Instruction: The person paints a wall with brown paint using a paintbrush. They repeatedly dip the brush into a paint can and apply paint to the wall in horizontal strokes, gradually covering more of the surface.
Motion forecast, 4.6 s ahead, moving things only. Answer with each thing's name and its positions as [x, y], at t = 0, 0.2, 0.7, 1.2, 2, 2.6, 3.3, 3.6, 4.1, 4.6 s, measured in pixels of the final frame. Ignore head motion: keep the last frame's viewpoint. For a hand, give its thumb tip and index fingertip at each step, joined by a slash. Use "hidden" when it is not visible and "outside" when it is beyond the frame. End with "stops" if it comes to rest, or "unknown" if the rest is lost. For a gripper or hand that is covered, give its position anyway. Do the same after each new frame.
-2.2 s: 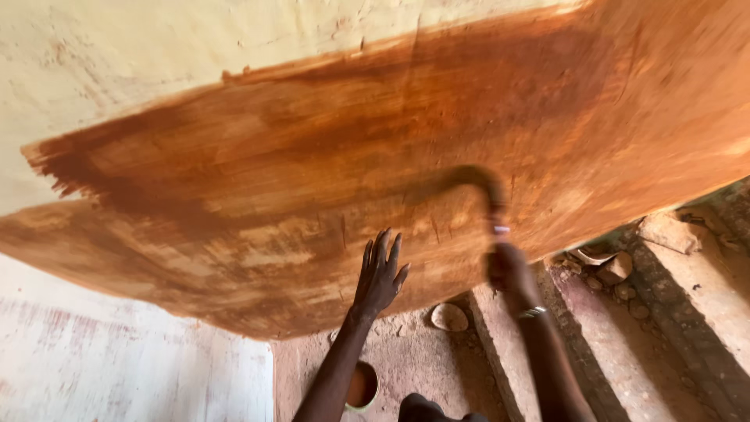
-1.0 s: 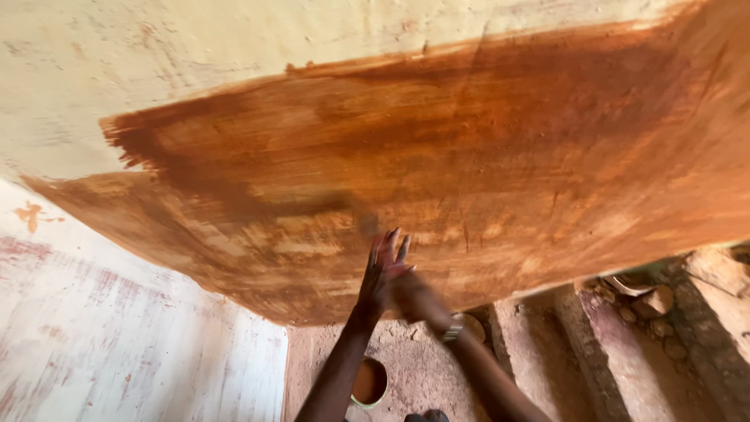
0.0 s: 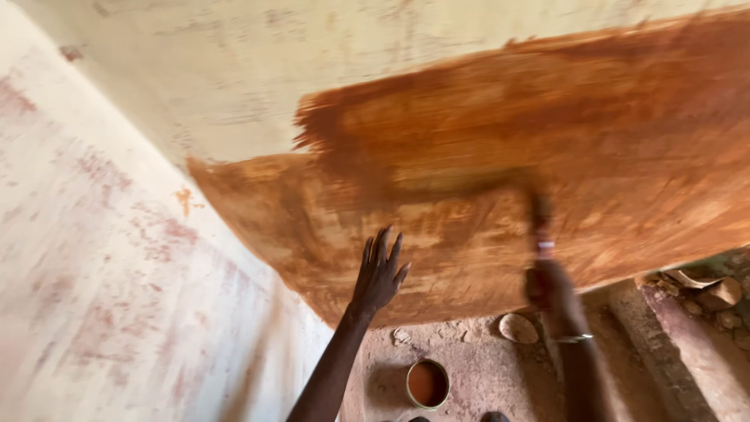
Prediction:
paintbrush with red handle: [543, 232] [484, 220] [497, 228] [409, 227] [528, 214] [548, 232] [516, 354] [446, 351] [449, 353] [473, 361]
left hand: [410, 263]/[400, 232] [392, 262]/[385, 232] [392, 267]/[387, 235] [427, 260]/[426, 224] [498, 268]/[495, 235] [534, 240]/[532, 207] [425, 348]/[413, 326] [419, 377]/[411, 358] [427, 376]/[421, 357] [433, 379]/[426, 359]
right hand: [540, 253]/[539, 273] [477, 231]/[470, 263] [490, 249]/[493, 267] [431, 264]/[433, 269] [536, 233]/[533, 257] [556, 247]/[550, 272] [539, 391]/[538, 400] [455, 364]/[462, 366] [458, 365]/[463, 362] [484, 381]/[487, 377]

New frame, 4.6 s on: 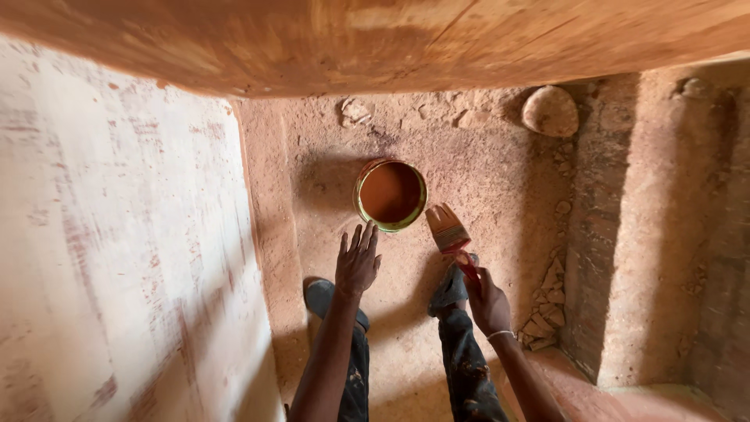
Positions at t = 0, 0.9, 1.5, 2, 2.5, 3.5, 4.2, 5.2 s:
paintbrush with red handle: [455, 244] [724, 363] hidden hidden hidden hidden hidden hidden
right hand: [466, 282]/[471, 273] [699, 415]/[625, 401] unknown

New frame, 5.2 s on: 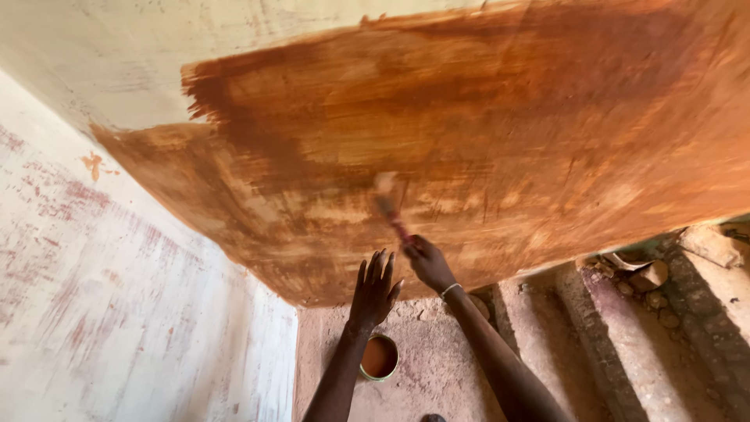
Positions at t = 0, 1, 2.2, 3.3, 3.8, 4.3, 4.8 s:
paintbrush with red handle: [394, 219] [441, 301] [421, 345] [499, 309] [478, 263] [588, 205] [484, 231]
left hand: [402, 281]/[391, 252] [364, 296]/[357, 270] [394, 361]/[391, 346] [428, 316]/[426, 289] [437, 283]/[433, 258] [467, 254]/[459, 230] [486, 252]/[480, 229]
right hand: [414, 242]/[411, 244] [437, 329]/[438, 329] [431, 362]/[434, 354] [504, 355]/[493, 349] [496, 297]/[488, 295] [585, 231]/[581, 234] [508, 252]/[502, 252]

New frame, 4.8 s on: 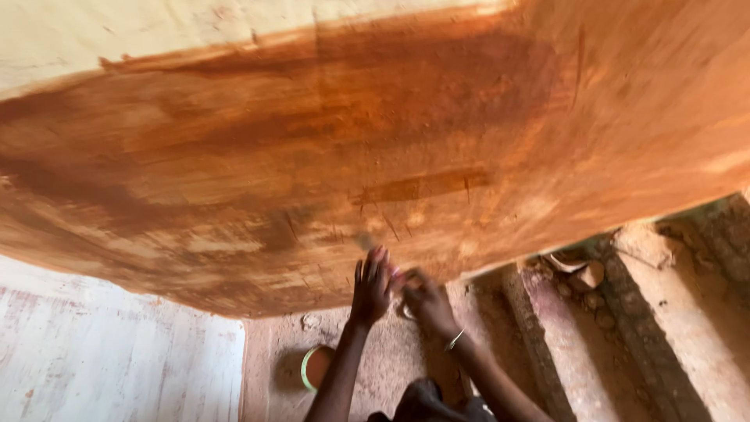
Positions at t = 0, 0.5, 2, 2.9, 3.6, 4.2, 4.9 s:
paintbrush with red handle: [381, 258] [456, 239] [353, 238] [313, 264] [330, 254] [284, 271] [312, 256]
left hand: [393, 277]/[386, 251] [409, 277]/[403, 251] [373, 282]/[368, 258] [328, 284]/[323, 257] [334, 283]/[335, 266] [350, 281]/[342, 256] [357, 280]/[350, 254]
right hand: [406, 282]/[402, 282] [466, 274]/[461, 275] [374, 276]/[374, 271] [335, 292]/[333, 289] [348, 287]/[347, 282] [323, 296]/[321, 291] [337, 287]/[336, 283]

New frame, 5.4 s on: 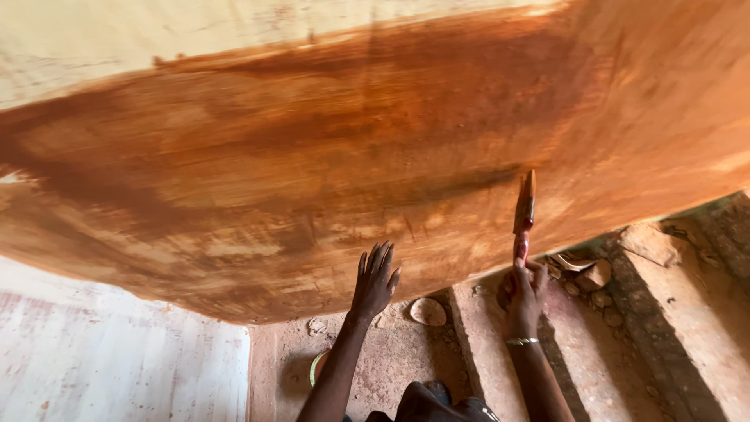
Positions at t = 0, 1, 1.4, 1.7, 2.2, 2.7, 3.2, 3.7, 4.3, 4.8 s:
paintbrush with red handle: [524, 229] [434, 254] [572, 233] [422, 257] [519, 233] [520, 243] [347, 260] [394, 248] [418, 254] [351, 252]
left hand: [399, 270]/[392, 245] [438, 271]/[430, 245] [434, 273]/[426, 248] [430, 275]/[422, 252] [421, 273]/[413, 247] [406, 272]/[398, 246] [364, 284]/[358, 259] [341, 284]/[335, 259] [310, 289]/[305, 263] [307, 291]/[301, 266]
right hand: [510, 261]/[510, 263] [473, 279]/[469, 273] [558, 258]/[555, 261] [463, 269]/[452, 279] [523, 263]/[518, 263] [516, 271]/[512, 271] [374, 287]/[376, 284] [392, 279]/[394, 276] [400, 279]/[403, 280] [350, 289]/[351, 286]

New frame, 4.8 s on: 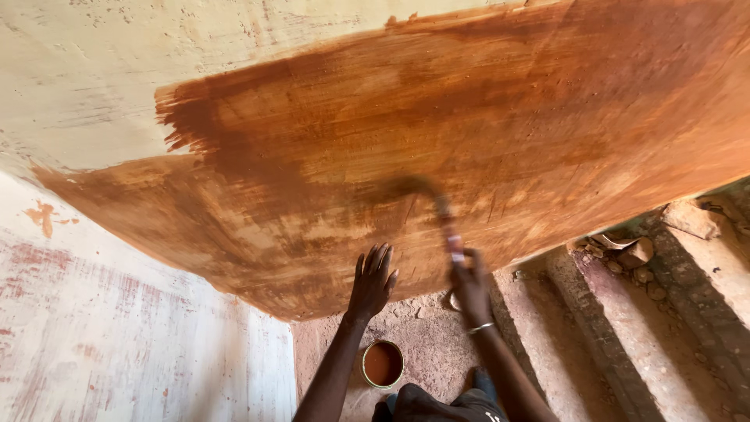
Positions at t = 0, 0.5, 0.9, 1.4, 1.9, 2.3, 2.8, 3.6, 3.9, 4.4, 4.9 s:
paintbrush with red handle: [449, 229] [356, 267] [529, 226] [504, 221] [459, 243] [660, 200] [570, 216] [592, 214] [541, 217] [574, 213] [415, 255]
left hand: [396, 273]/[389, 249] [399, 281]/[400, 262] [404, 275]/[398, 250] [444, 258]/[437, 233] [490, 255]/[478, 228] [505, 251]/[497, 227] [522, 250]/[516, 225] [501, 254]/[493, 231] [490, 255]/[482, 232] [459, 256]/[448, 232] [431, 265]/[418, 235]
right hand: [452, 264]/[451, 261] [389, 285]/[389, 278] [506, 252]/[511, 252] [507, 247]/[506, 242] [495, 263]/[492, 256] [643, 220]/[642, 222] [589, 242]/[583, 234] [590, 239]/[587, 235] [550, 244]/[549, 239] [566, 241]/[564, 238] [442, 279]/[439, 273]

